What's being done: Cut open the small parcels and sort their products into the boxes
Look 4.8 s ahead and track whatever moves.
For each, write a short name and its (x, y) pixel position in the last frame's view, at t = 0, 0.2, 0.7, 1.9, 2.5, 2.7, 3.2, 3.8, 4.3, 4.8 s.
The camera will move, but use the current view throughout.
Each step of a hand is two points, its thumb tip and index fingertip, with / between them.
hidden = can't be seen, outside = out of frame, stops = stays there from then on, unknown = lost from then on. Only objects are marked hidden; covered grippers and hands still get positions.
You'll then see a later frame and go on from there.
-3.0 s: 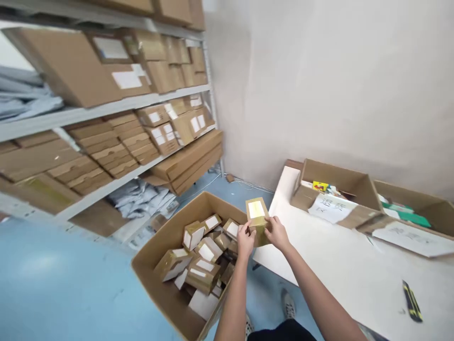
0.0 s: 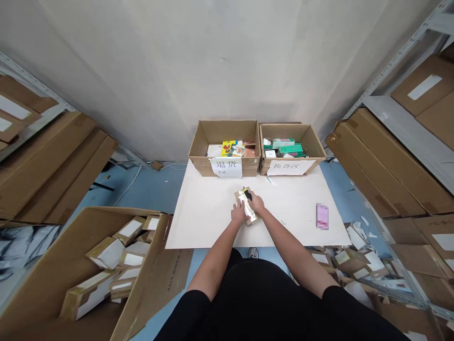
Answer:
small taped cardboard parcel: (247, 206) (247, 205) (247, 205) (253, 208) (254, 208) (253, 208) (253, 207) (254, 209) (249, 209) (259, 212)
black and yellow utility knife: (248, 195) (246, 196) hidden (284, 222) (277, 217) (277, 217) (279, 218) (280, 217) (269, 202) (269, 194)
left hand: (252, 217)/(243, 200) (252, 217)/(244, 200) (250, 216)/(243, 199) (257, 215)/(256, 204) (257, 214)/(256, 203) (257, 215)/(256, 204) (257, 215)/(256, 204) (252, 208)/(251, 198) (248, 209)/(238, 206) (258, 219)/(253, 203)

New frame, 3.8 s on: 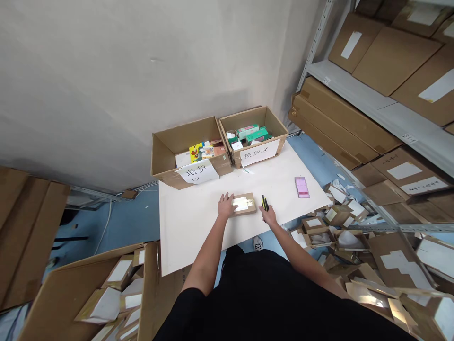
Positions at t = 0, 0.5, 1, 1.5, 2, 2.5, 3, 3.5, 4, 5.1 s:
black and yellow utility knife: (265, 204) (252, 193) (249, 186) (240, 195) (239, 195) (259, 217) (267, 215) (262, 206) (253, 199) (258, 204)
left hand: (237, 205)/(234, 196) (233, 207)/(224, 208) (246, 213)/(237, 199) (246, 211)/(239, 197) (245, 213)/(239, 197) (244, 212)/(240, 196) (246, 214)/(234, 201) (241, 207)/(235, 197) (240, 206)/(234, 197) (249, 210)/(237, 203)
right hand: (259, 205)/(264, 208) (243, 199)/(251, 195) (247, 190)/(248, 184) (244, 198)/(240, 192) (242, 200)/(238, 192) (265, 224)/(258, 215) (273, 222)/(264, 212) (261, 205)/(261, 207) (255, 201)/(256, 202) (253, 205)/(256, 205)

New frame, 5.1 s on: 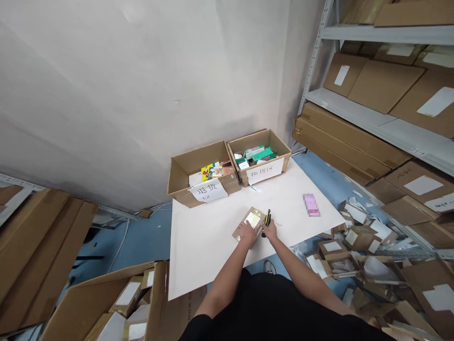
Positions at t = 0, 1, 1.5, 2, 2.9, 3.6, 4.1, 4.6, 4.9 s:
small taped cardboard parcel: (250, 225) (216, 224) (204, 232) (211, 232) (213, 231) (220, 232) (222, 230) stops
black and yellow utility knife: (267, 222) (222, 223) (207, 231) (207, 224) (205, 228) (226, 254) (242, 244) (242, 248) (243, 241)
left hand: (258, 228)/(246, 220) (212, 249)/(214, 238) (198, 236)/(194, 224) (211, 242)/(205, 224) (211, 243)/(206, 224) (216, 242)/(220, 225) (222, 235)/(220, 225) (226, 236)/(226, 223) (230, 235)/(226, 225)
right hand: (262, 222)/(265, 222) (222, 221)/(227, 221) (207, 230)/(213, 229) (213, 226)/(213, 219) (212, 236)/(211, 226) (233, 259)/(231, 249) (242, 238)/(250, 240) (244, 238)/(247, 243) (243, 233)/(246, 237)

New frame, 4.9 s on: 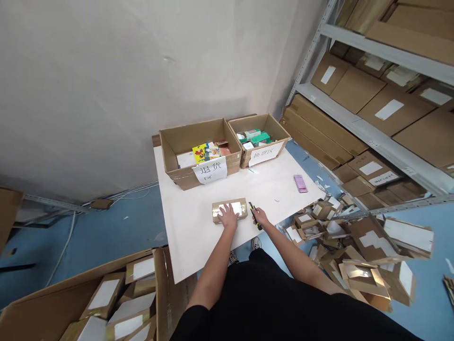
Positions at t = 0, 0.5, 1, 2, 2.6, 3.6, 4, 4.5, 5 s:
small taped cardboard parcel: (230, 210) (230, 210) (230, 212) (218, 218) (221, 219) (221, 216) (226, 213) (229, 211) (231, 210)
black and yellow utility knife: (255, 215) (257, 217) (248, 221) (240, 199) (246, 214) (262, 195) stops
left hand: (237, 213)/(230, 204) (237, 213)/(231, 204) (224, 210)/(222, 201) (220, 216)/(214, 214) (225, 221)/(220, 212) (220, 216)/(213, 210) (222, 213)/(214, 213) (222, 216)/(222, 217) (220, 217)/(218, 215)
right hand: (251, 209)/(254, 212) (250, 212)/(254, 217) (242, 216)/(249, 218) (232, 207)/(239, 203) (238, 209)/(244, 215) (261, 200)/(264, 192) (231, 220)/(230, 212) (232, 216)/(236, 202) (240, 211)/(241, 201)

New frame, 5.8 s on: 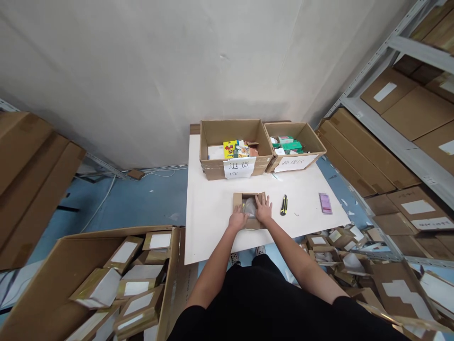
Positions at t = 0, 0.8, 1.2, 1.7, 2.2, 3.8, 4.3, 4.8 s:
small taped cardboard parcel: (249, 210) (252, 211) (233, 210) (234, 207) (234, 207) (215, 207) stops
translucent plastic wrap: (250, 207) (250, 207) (250, 207) (227, 210) (228, 213) (253, 198) (255, 198) (259, 200)
left hand: (248, 214)/(247, 215) (249, 233)/(249, 220) (229, 231)/(231, 215) (229, 229)/(233, 224) (229, 229)/(232, 225) (242, 220)/(247, 218) (246, 213)/(246, 211) (248, 214)/(247, 213)
right hand: (257, 210)/(255, 196) (257, 203)/(257, 190) (240, 201)/(238, 187) (235, 212)/(230, 200) (233, 214)/(230, 205) unknown

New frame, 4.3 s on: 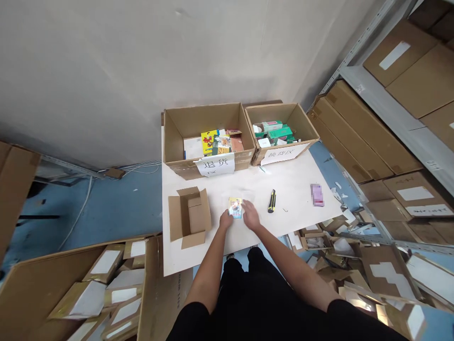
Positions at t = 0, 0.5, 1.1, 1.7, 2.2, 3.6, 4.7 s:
yellow and blue product box: (236, 207) (237, 210) (254, 197) (271, 187) (261, 182) (231, 136) (232, 145)
translucent plastic wrap: (238, 200) (244, 200) (255, 219) (255, 219) (255, 219) (255, 219) (254, 202)
left hand: (231, 216)/(231, 212) (233, 216)/(232, 214) (254, 207)/(248, 202) (270, 198)/(261, 189) (265, 198)/(257, 181) (229, 150)/(221, 140) (260, 217)/(262, 209)
right hand: (248, 214)/(244, 202) (246, 221)/(239, 211) (264, 198)/(262, 191) (283, 198)/(279, 183) (278, 189)/(272, 173) (249, 143)/(248, 135) (258, 205)/(254, 202)

